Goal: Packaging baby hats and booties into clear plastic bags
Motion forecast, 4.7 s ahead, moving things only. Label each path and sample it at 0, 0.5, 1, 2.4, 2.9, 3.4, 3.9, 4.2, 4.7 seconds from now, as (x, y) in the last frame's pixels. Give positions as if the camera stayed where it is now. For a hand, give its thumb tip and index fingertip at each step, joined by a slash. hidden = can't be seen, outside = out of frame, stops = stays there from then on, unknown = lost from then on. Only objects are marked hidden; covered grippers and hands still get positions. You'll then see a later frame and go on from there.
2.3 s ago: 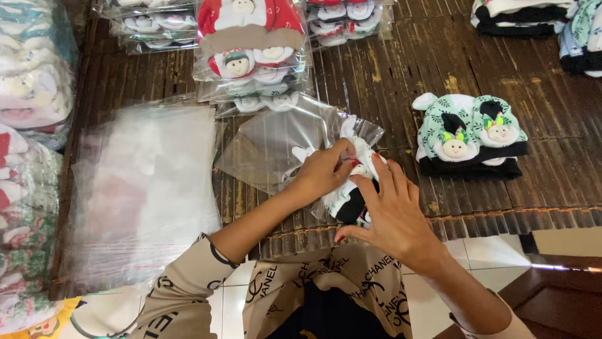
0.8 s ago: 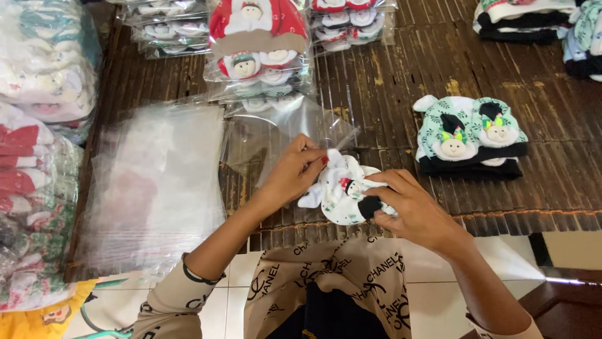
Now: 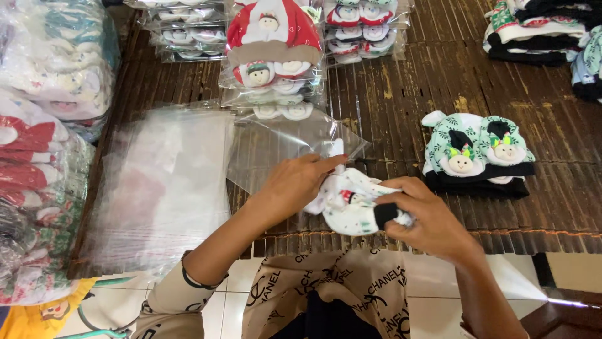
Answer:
white baby hat with booties: (356, 201) (343, 189) (344, 168) (357, 194) (350, 199) (344, 179) (343, 186) (341, 186) (329, 171)
clear plastic bag: (287, 151) (281, 155) (310, 150) (350, 160) (345, 170) (343, 163) (335, 168) (333, 173) (327, 169)
left hand: (321, 170)/(343, 158) (328, 175)/(344, 158) (358, 196)/(372, 174) (331, 232)/(346, 208) (323, 241)/(325, 218) (322, 216)/(325, 204) (354, 234)/(359, 213) (357, 247)/(364, 220) (355, 249)/(363, 223)
right hand: (389, 221)/(377, 204) (362, 206)/(357, 188) (364, 216)/(361, 203) (387, 235)/(389, 186) (382, 241)/(387, 205) (376, 216)/(384, 198) (358, 262)/(355, 243) (337, 247)/(348, 205) (321, 223)/(315, 190)

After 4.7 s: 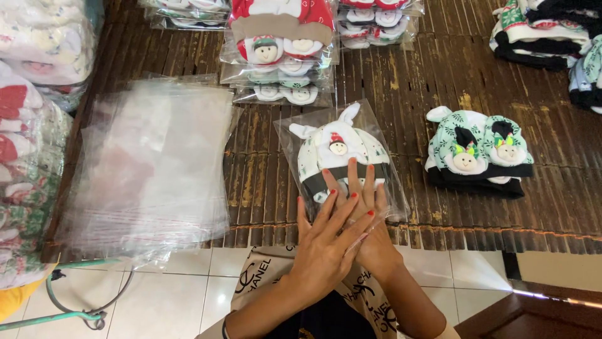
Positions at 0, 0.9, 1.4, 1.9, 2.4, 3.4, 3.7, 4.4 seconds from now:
white baby hat with booties: (340, 160) (341, 157) (341, 154) (338, 159) (335, 151) outside outside outside
clear plastic bag: (339, 158) (340, 168) (342, 165) (338, 160) (335, 154) outside outside outside
stack of bagged hat sets: (281, 51) (281, 51) (281, 51) (281, 51) (281, 51) (281, 51) (281, 51) (292, 65)
left hand: (360, 242)/(371, 216) (295, 202)/(280, 165) (294, 188)/(275, 150) (280, 198)/(285, 168) (283, 159)/(265, 140) (243, 15)/outside outside (233, 1)/(266, 42)
right hand: (328, 213)/(324, 179) (405, 179)/(404, 184) (406, 173)/(398, 179) (388, 209)/(385, 207) (385, 163)/(391, 152) (342, 7)/outside outside (338, 14)/(327, 47)

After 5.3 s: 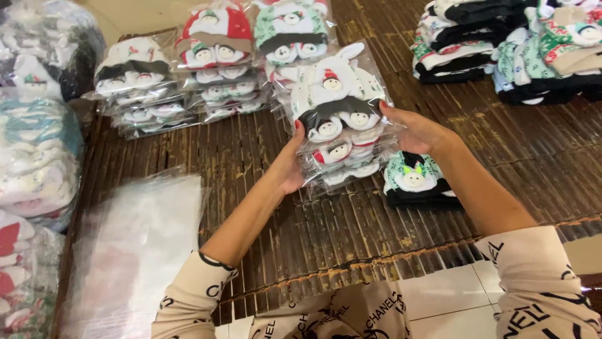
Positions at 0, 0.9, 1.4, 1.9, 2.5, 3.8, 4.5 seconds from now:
white baby hat with booties: (337, 97) (405, 42) (395, 35) (392, 36) (396, 37) (396, 27) (381, 5)
clear plastic bag: (337, 97) (405, 42) (395, 35) (392, 36) (396, 37) (396, 29) (383, 8)
stack of bagged hat sets: (346, 155) (397, 96) (392, 85) (390, 87) (393, 88) (403, 77) (392, 52)
left hand: (296, 117)/(328, 134) (360, 52)/(366, 75) (363, 49)/(355, 65) (353, 51)/(345, 79) (359, 57)/(347, 77) (388, 70)/(406, 34) (371, 43)/(394, 8)
right hand: (380, 99)/(367, 121) (446, 56)/(423, 77) (440, 44)/(421, 61) (436, 48)/(422, 66) (437, 47)/(434, 63) (414, 92)/(411, 97) (390, 71)/(388, 71)

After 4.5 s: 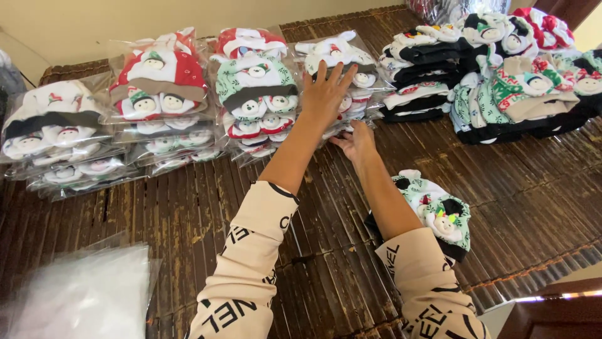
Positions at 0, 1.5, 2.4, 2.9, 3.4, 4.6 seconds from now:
white baby hat with booties: (339, 61) (344, 82) hidden hidden hidden hidden
clear plastic bag: (340, 64) (345, 85) hidden hidden hidden hidden
stack of bagged hat sets: (353, 105) (341, 120) stops
green leaf-print baby hat: (425, 207) (386, 250) (382, 268) (381, 241) (299, 249) (260, 311)
green leaf-print bootie: (406, 185) (406, 185) (406, 185) (344, 213) (256, 184) (269, 247)
green leaf-print bootie: (448, 218) (425, 254) hidden hidden hidden (298, 267)
left hand: (331, 98)/(353, 65) (249, 171)/(282, 148) (322, 249)/(325, 218) (345, 251)/(342, 237) (237, 217)/(239, 214) outside/(261, 337)
right hand: (352, 121)/(350, 118) (383, 285)/(373, 248) (395, 293)/(390, 246) (411, 244)/(404, 240) (331, 273)/(322, 251) (311, 258)/(299, 243)

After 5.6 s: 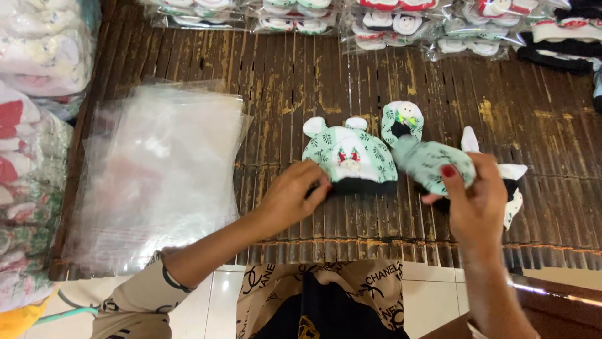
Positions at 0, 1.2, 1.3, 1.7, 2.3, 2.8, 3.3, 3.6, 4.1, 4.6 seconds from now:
green leaf-print baby hat: (350, 160) (341, 146) (342, 146) (342, 148) (341, 152) (339, 152) (339, 150) (339, 153) (341, 154) (338, 150)
green leaf-print bootie: (402, 121) (402, 121) (402, 121) (402, 121) (402, 121) (396, 124) (402, 131) (375, 138) (397, 134) (412, 170)
green leaf-print bootie: (435, 167) hidden hidden (324, 187) (316, 194) (327, 198) stops
left hand: (322, 188)/(323, 189) (320, 183)/(317, 185) (316, 180)/(315, 183) (315, 179)/(312, 180) (310, 183)/(309, 179) (311, 184)/(313, 178) (341, 181)/(346, 176) (343, 183)/(350, 176) (344, 179)/(345, 175) (343, 173)/(344, 170)
right hand: (449, 167)/(453, 161) (317, 193)/(335, 208) (317, 192)/(332, 206) (333, 195)/(333, 186) (322, 200)/(322, 194) (417, 126)/(411, 118) (407, 126)/(397, 108) (410, 148)/(392, 127) (414, 153)/(413, 140) (434, 174)/(432, 161)

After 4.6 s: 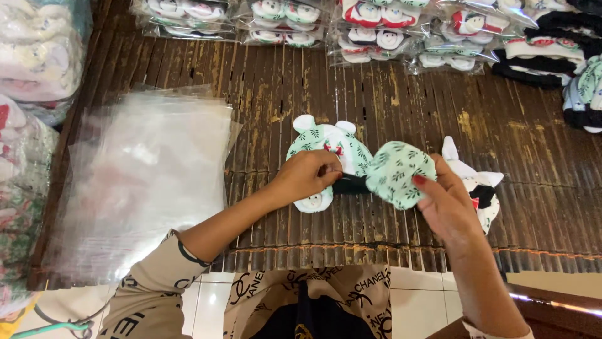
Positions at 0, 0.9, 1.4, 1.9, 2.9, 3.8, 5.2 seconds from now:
green leaf-print bootie: (400, 175) (354, 187) (351, 194) (353, 193) (358, 195) (358, 195) hidden
clear plastic bag: hidden hidden hidden hidden (155, 175) (153, 178) (254, 134)
left hand: (334, 178)/(335, 175) (339, 179)/(339, 177) (332, 185)/(341, 180) (328, 184)/(336, 179) (293, 186)/(305, 184) (174, 194)/(171, 179) (276, 180)/(267, 182)
right hand: (420, 179)/(418, 167) (340, 199)/(336, 184) (355, 209)/(348, 193) (363, 204)/(348, 189) (320, 208)/(316, 200) (381, 205)/(377, 184) (303, 157)/(303, 165)

